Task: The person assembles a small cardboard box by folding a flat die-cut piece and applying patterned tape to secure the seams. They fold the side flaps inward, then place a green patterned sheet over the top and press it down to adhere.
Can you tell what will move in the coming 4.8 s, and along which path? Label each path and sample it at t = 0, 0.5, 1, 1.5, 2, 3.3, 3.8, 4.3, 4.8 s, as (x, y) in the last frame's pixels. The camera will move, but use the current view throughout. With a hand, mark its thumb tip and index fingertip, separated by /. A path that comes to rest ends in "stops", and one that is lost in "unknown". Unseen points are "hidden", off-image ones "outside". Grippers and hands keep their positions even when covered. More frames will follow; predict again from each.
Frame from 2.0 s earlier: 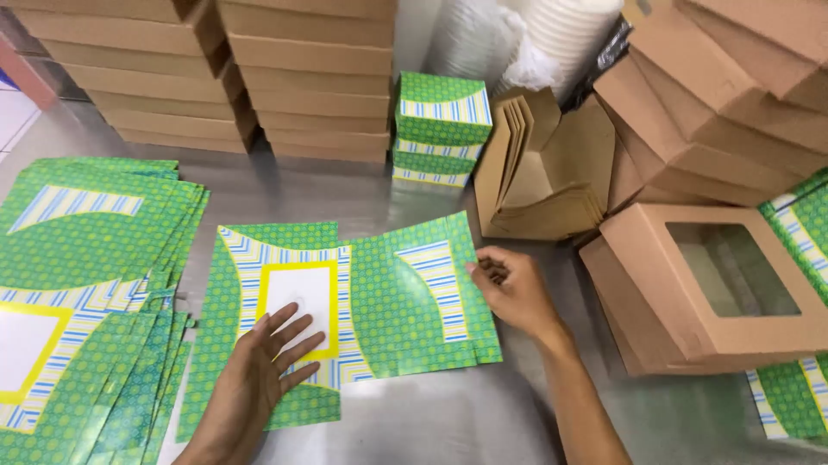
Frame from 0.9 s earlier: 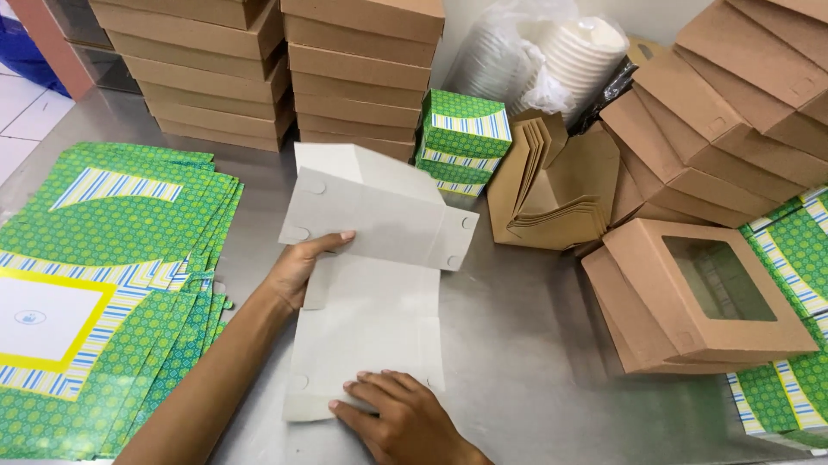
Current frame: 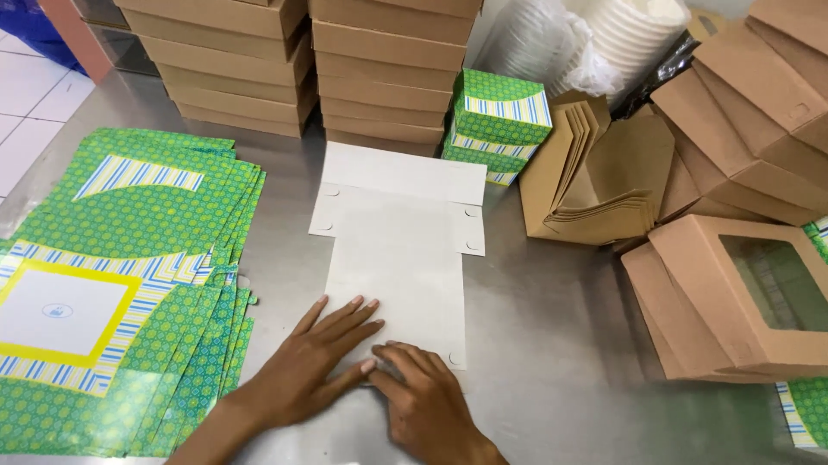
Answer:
left hand: (372, 368)/(387, 324) (390, 398)/(409, 359) (424, 431)/(428, 363) (422, 431)/(427, 378) (421, 426)/(426, 378) (417, 426)/(426, 378) (336, 412)/(309, 372) (342, 422)/(332, 380) (336, 420)/(346, 399)
right hand: (394, 386)/(367, 369) (466, 390)/(467, 352) (447, 386)/(461, 339) (440, 376)/(456, 338) (438, 360)/(454, 332) (440, 377)/(447, 338) (418, 415)/(397, 341) (372, 393)/(385, 339) (358, 381)/(394, 331)

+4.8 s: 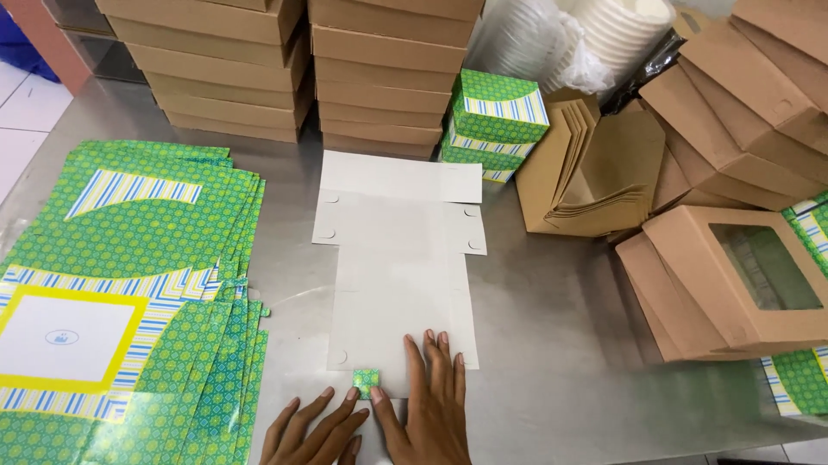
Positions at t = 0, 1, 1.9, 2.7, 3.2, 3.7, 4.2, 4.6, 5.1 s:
left hand: (355, 429)/(364, 407) (377, 397)/(366, 322) (371, 378)/(366, 318) (373, 371)/(366, 317) (382, 406)/(378, 329) (370, 379)/(382, 340) (360, 391)/(385, 363) (363, 384)/(347, 381) (358, 370)/(340, 363)
right hand: (376, 389)/(407, 337) (385, 391)/(410, 329) (385, 389)/(410, 327) (384, 383)/(410, 328) (386, 388)/(411, 330) (381, 385)/(408, 337) (432, 375)/(412, 354) (453, 378)/(439, 366) (465, 363)/(476, 368)

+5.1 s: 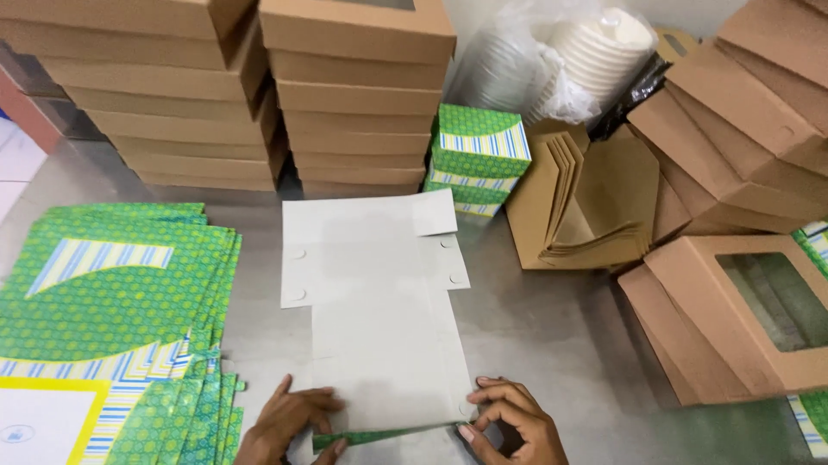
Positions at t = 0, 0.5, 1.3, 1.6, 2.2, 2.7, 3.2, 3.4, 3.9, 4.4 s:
left hand: (347, 443)/(326, 437) (356, 438)/(356, 434) (421, 426)/(442, 411) (418, 427)/(439, 413) (422, 425)/(438, 413) (427, 427)/(437, 412) (424, 424)/(436, 412) (421, 424)/(438, 414) (409, 430)/(425, 422) (356, 453)/(337, 379)
right hand: (464, 430)/(476, 434) (445, 428)/(470, 430) (456, 412)/(462, 400) (450, 403)/(465, 387) (447, 401)/(458, 371) (451, 415)/(458, 355) (449, 393)/(464, 348) (448, 389)/(465, 350) (450, 419)/(469, 354) (376, 430)/(410, 429)

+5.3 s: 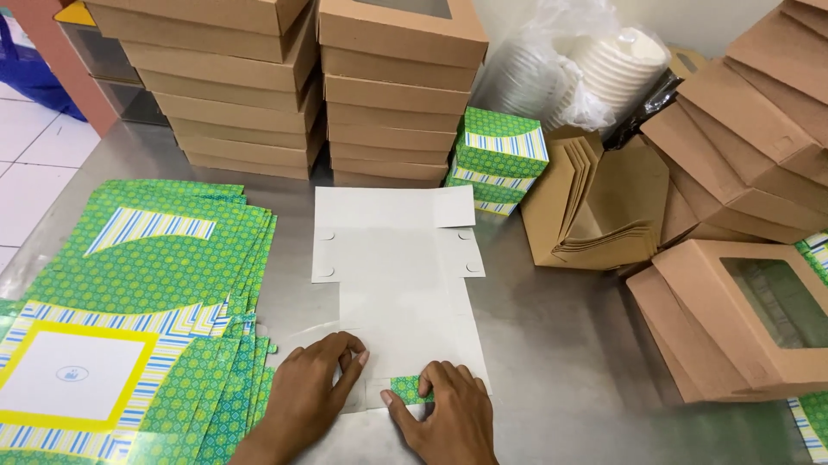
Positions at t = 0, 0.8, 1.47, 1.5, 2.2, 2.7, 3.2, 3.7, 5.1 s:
green patterned die-cut box blank with white inside: (402, 294) (403, 295) (406, 294) (405, 294) (406, 297) (406, 310) (409, 317) (410, 320) (403, 319)
left hand: (362, 355)/(360, 357) (371, 407)/(368, 352) (369, 371)/(365, 348) (369, 373)/(365, 348) (361, 411)/(361, 394) (339, 419)/(358, 415) (347, 412)/(364, 419) (340, 423)/(355, 431) (431, 450)/(428, 370)
right hand: (385, 394)/(426, 400) (387, 394)/(425, 400) (391, 393)/(426, 400) (392, 392)/(426, 400) (483, 404)/(475, 382) (494, 416)/(480, 417) (485, 419)/(481, 438) (493, 422)/(454, 430) (477, 376)/(468, 369)

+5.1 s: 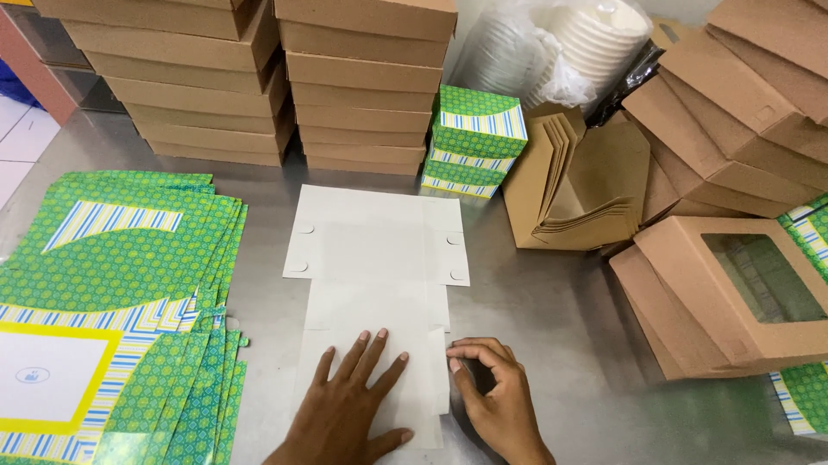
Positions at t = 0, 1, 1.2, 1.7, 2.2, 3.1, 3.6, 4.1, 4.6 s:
green patterned die-cut box blank with white inside: (379, 307) (369, 293) (369, 292) (369, 289) (370, 291) stops
left hand: (411, 438)/(406, 358) (426, 385)/(401, 299) (419, 385)/(402, 295) (406, 352)/(405, 331) stops
right hand: (453, 363)/(445, 356) (414, 319)/(421, 308) (416, 312)/(422, 305) (418, 354)/(417, 309) (416, 394)/(400, 293) (417, 327)/(414, 296) (420, 387)/(405, 292) (418, 377)/(403, 290) (418, 322)/(403, 292)

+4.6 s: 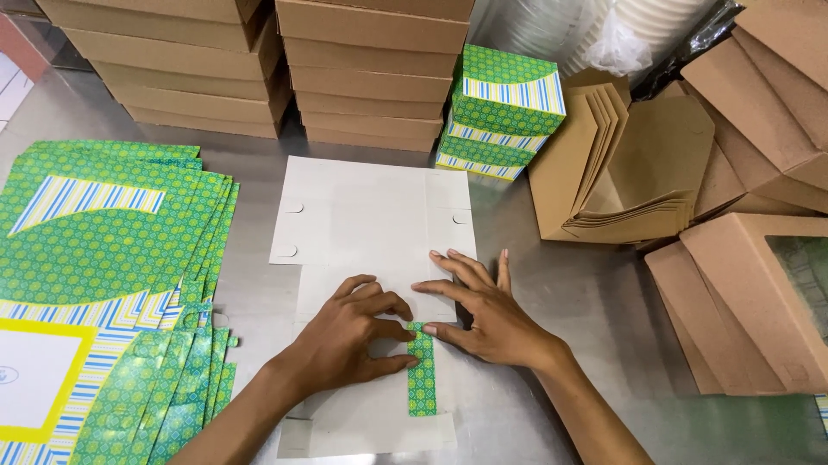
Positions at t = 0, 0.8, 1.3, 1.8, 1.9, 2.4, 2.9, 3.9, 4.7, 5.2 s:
green patterned die-cut box blank with white inside: (375, 296) (375, 294) (368, 302) (370, 298) (370, 297) (369, 299) (356, 298) (364, 292) stops
left hand: (415, 363)/(414, 338) (387, 337)/(400, 310) (311, 387)/(288, 327) (325, 390)/(291, 335) (327, 391)/(289, 334) (321, 367)/(335, 335) (324, 366)/(324, 319) (315, 402)/(333, 302) (323, 360)/(330, 313) (322, 336)/(328, 310)
right hand: (427, 327)/(411, 291) (416, 411)/(390, 303) (386, 412)/(373, 370) (382, 400)/(403, 352) (379, 404)/(411, 355) (370, 371)/(411, 365) (353, 401)/(330, 388) (349, 403)/(334, 390) stops

